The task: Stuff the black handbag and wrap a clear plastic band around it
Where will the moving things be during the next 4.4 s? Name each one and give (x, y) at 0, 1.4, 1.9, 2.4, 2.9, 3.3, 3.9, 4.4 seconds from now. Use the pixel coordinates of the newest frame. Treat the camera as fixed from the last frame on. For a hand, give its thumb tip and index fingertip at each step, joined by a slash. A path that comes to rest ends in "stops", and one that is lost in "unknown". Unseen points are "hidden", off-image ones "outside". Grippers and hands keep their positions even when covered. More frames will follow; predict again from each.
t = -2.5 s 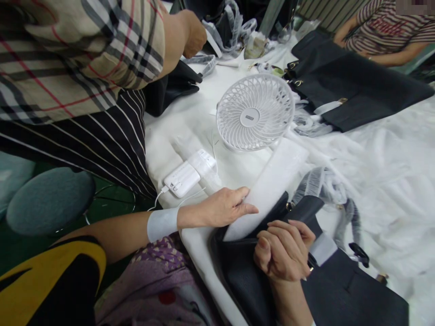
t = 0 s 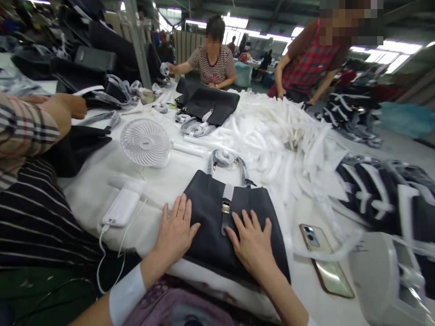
clear plastic band: (316, 255) (319, 265) (323, 258) (341, 272) (344, 251) (328, 228) (243, 205) (194, 209)
left hand: (196, 221)/(190, 201) (287, 270)/(287, 244) (287, 268)/(286, 244) (288, 268)/(286, 245) (288, 268)/(284, 245) (288, 267)/(283, 243) (267, 262)/(266, 240) (222, 239)/(222, 223)
right hand: (228, 225)/(231, 210) (310, 257)/(301, 266) (309, 254)/(312, 252) (315, 253)/(318, 257) (343, 239)/(347, 247) (296, 213)/(299, 227) (234, 201)/(243, 213) (203, 212)/(207, 218)

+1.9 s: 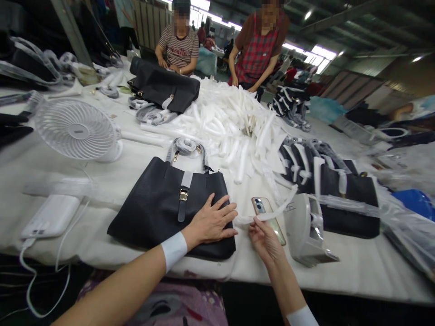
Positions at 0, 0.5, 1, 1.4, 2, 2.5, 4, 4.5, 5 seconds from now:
clear plastic band: (262, 217) (273, 224) (270, 207) (250, 189) (179, 181) (142, 196) (183, 203) (173, 197) (171, 198)
left hand: (238, 232)/(239, 213) (238, 232)/(239, 214) (238, 232)/(237, 214) (238, 231)/(236, 213) (221, 231)/(220, 212) (182, 221)/(183, 206) (147, 194)/(146, 197) (140, 190)/(143, 196) (104, 190)/(105, 193)
right hand: (254, 217)/(258, 215) (258, 215)/(262, 218) (272, 199)/(276, 204) (234, 183)/(239, 195) (178, 180)/(191, 191) (158, 198)/(163, 203) (165, 202)/(164, 204) (153, 199)/(143, 193) (149, 200)/(141, 193)

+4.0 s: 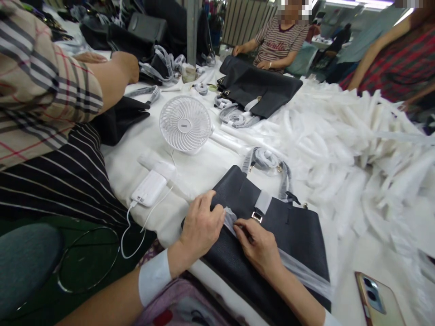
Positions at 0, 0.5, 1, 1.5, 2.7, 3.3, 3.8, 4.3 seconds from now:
clear plastic band: (279, 258) (268, 243) (264, 239) (265, 240) (258, 232) (263, 232) (264, 235) (261, 242)
left hand: (222, 209)/(220, 212) (216, 201)/(216, 208) (187, 188)/(184, 189) (193, 168)/(201, 169) (226, 206)/(232, 187) (248, 223)/(259, 208) (243, 229)/(262, 214) (245, 235)/(264, 222)
right hand: (237, 227)/(234, 226) (226, 217)/(216, 205) (222, 217)/(215, 204) (222, 217)/(215, 204) (225, 208)/(226, 205) unknown

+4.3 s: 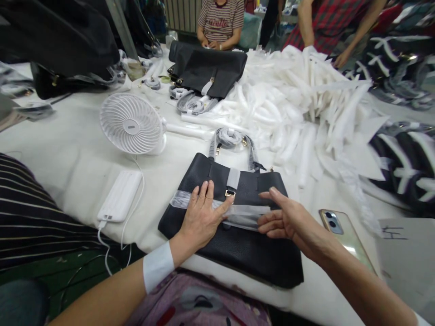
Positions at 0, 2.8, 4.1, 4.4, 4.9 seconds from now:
clear plastic band: (235, 215) (218, 214) stops
left hand: (223, 213)/(234, 196) (253, 245)/(274, 238) (248, 254)/(263, 238) (248, 254)/(262, 238) (257, 261)/(265, 238)
right hand: (267, 186)/(258, 198) (277, 243)/(265, 230) outside outside outside

